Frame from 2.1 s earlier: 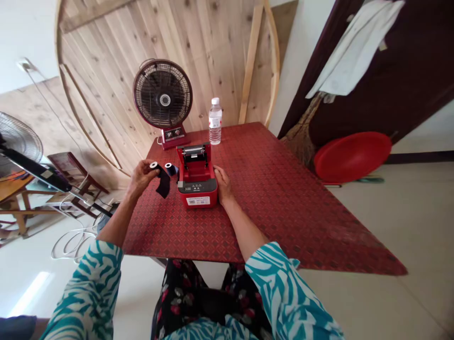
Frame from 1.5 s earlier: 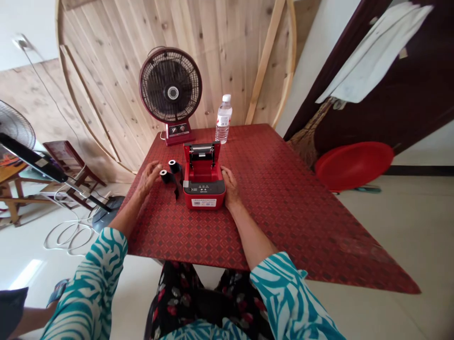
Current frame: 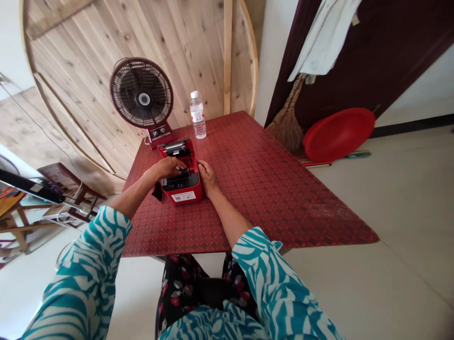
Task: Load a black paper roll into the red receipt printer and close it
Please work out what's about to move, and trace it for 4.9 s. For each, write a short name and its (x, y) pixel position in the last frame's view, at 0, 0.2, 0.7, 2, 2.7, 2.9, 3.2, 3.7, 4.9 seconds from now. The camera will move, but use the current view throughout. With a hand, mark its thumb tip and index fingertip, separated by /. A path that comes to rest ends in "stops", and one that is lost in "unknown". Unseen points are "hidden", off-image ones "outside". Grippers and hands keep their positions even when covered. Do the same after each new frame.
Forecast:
left hand: (178, 175)/(186, 174) (180, 175)/(187, 177) (175, 175)/(180, 178) (168, 186)/(172, 178) (155, 182)/(157, 175) (159, 182)/(160, 175) (160, 182)/(160, 175) (160, 180)/(158, 173) (166, 182)/(165, 174)

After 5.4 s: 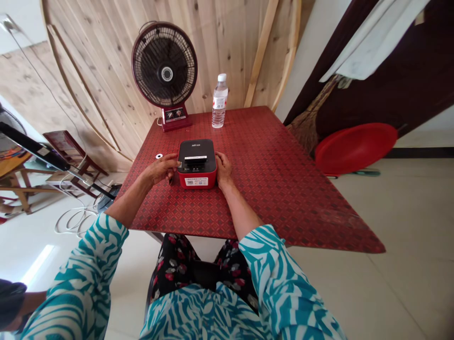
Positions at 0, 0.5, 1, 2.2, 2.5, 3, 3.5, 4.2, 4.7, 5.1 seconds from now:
black paper roll: (159, 158) (159, 158) (159, 158) (159, 158) (159, 158) (159, 158) (159, 158) (161, 160) (197, 150) (195, 157)
black paper roll: hidden hidden (196, 162) (196, 158) (198, 151) (163, 135) (169, 149) stops
left hand: (181, 164)/(181, 156) (184, 165)/(180, 161) (179, 161)/(178, 154) (194, 159)/(201, 155) (193, 156)/(199, 148) (163, 137)/(162, 127) (173, 154)/(164, 147) (165, 162)/(161, 158) (194, 157)/(201, 151) (197, 161)/(200, 162)

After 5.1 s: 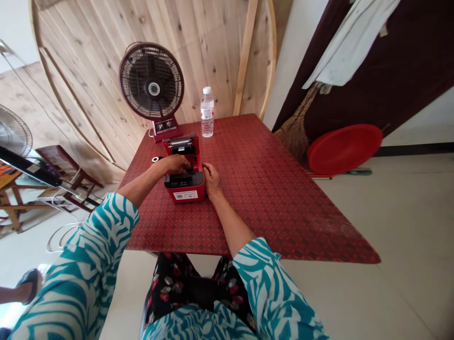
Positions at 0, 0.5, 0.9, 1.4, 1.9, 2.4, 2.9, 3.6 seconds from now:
black paper roll: (182, 171) (170, 179) (172, 176) hidden hidden hidden hidden hidden
left hand: (186, 174)/(189, 175) (172, 182)/(179, 181) (174, 184)/(178, 179) (174, 188)/(174, 171) (162, 185)/(166, 172) (167, 178)/(167, 172) (167, 176)/(169, 168) (169, 178)/(171, 167)
right hand: (204, 168)/(198, 165) (204, 168)/(201, 164) (204, 135)/(195, 139) (207, 159)/(196, 162) (206, 162)/(197, 162) (205, 160)/(198, 158) stops

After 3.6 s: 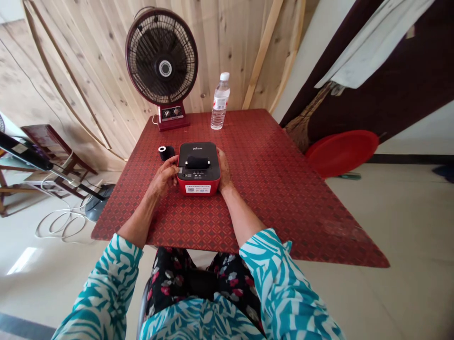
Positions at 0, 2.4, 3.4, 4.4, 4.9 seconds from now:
black paper roll: hidden (146, 138) (155, 154) stops
black paper roll: (165, 153) (165, 153) (163, 151) (193, 160) (199, 160)
left hand: (179, 170)/(180, 158) (152, 138)/(147, 132) (163, 153)/(160, 148) (195, 164)/(200, 165) (188, 168)/(194, 168)

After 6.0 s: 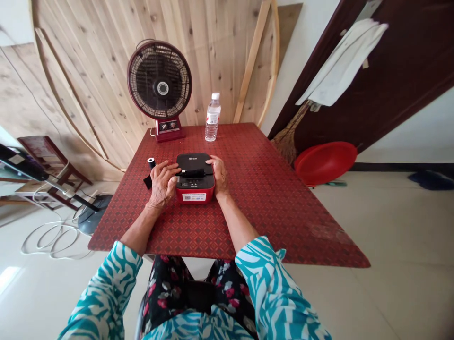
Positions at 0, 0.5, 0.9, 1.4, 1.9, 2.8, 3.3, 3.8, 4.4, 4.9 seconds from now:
black paper roll: hidden hidden hidden hidden hidden (194, 172) (194, 172) (191, 171) (194, 167) (161, 153)
left hand: (175, 176)/(181, 171) (164, 172)/(164, 163) (175, 176)/(176, 166) (176, 177)/(177, 163) (177, 178)/(179, 165) (177, 179)/(177, 166) (189, 164)/(192, 164) (195, 172)/(197, 169) (193, 171)/(200, 168) (162, 157)/(159, 149)
right hand: (217, 161)/(206, 164) (219, 164)/(213, 158) (216, 164)/(207, 160) stops

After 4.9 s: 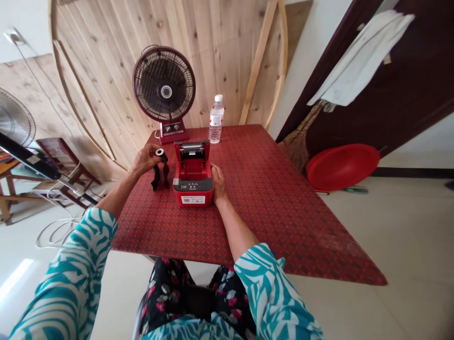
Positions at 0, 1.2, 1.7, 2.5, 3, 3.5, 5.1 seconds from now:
black paper roll: (155, 173) (150, 167) (198, 169) (195, 176) (188, 175) hidden hidden
left hand: (163, 159)/(160, 151) (154, 166)/(150, 163) (191, 174)/(198, 169) (179, 178)/(186, 181) (179, 181)/(185, 183) (172, 182)/(180, 174) unknown
right hand: (213, 167)/(208, 164) (213, 168)/(207, 165) (212, 166)/(206, 163) (212, 167)/(207, 164) (217, 141)/(207, 143) (218, 163)/(208, 169) (214, 168)/(207, 165)

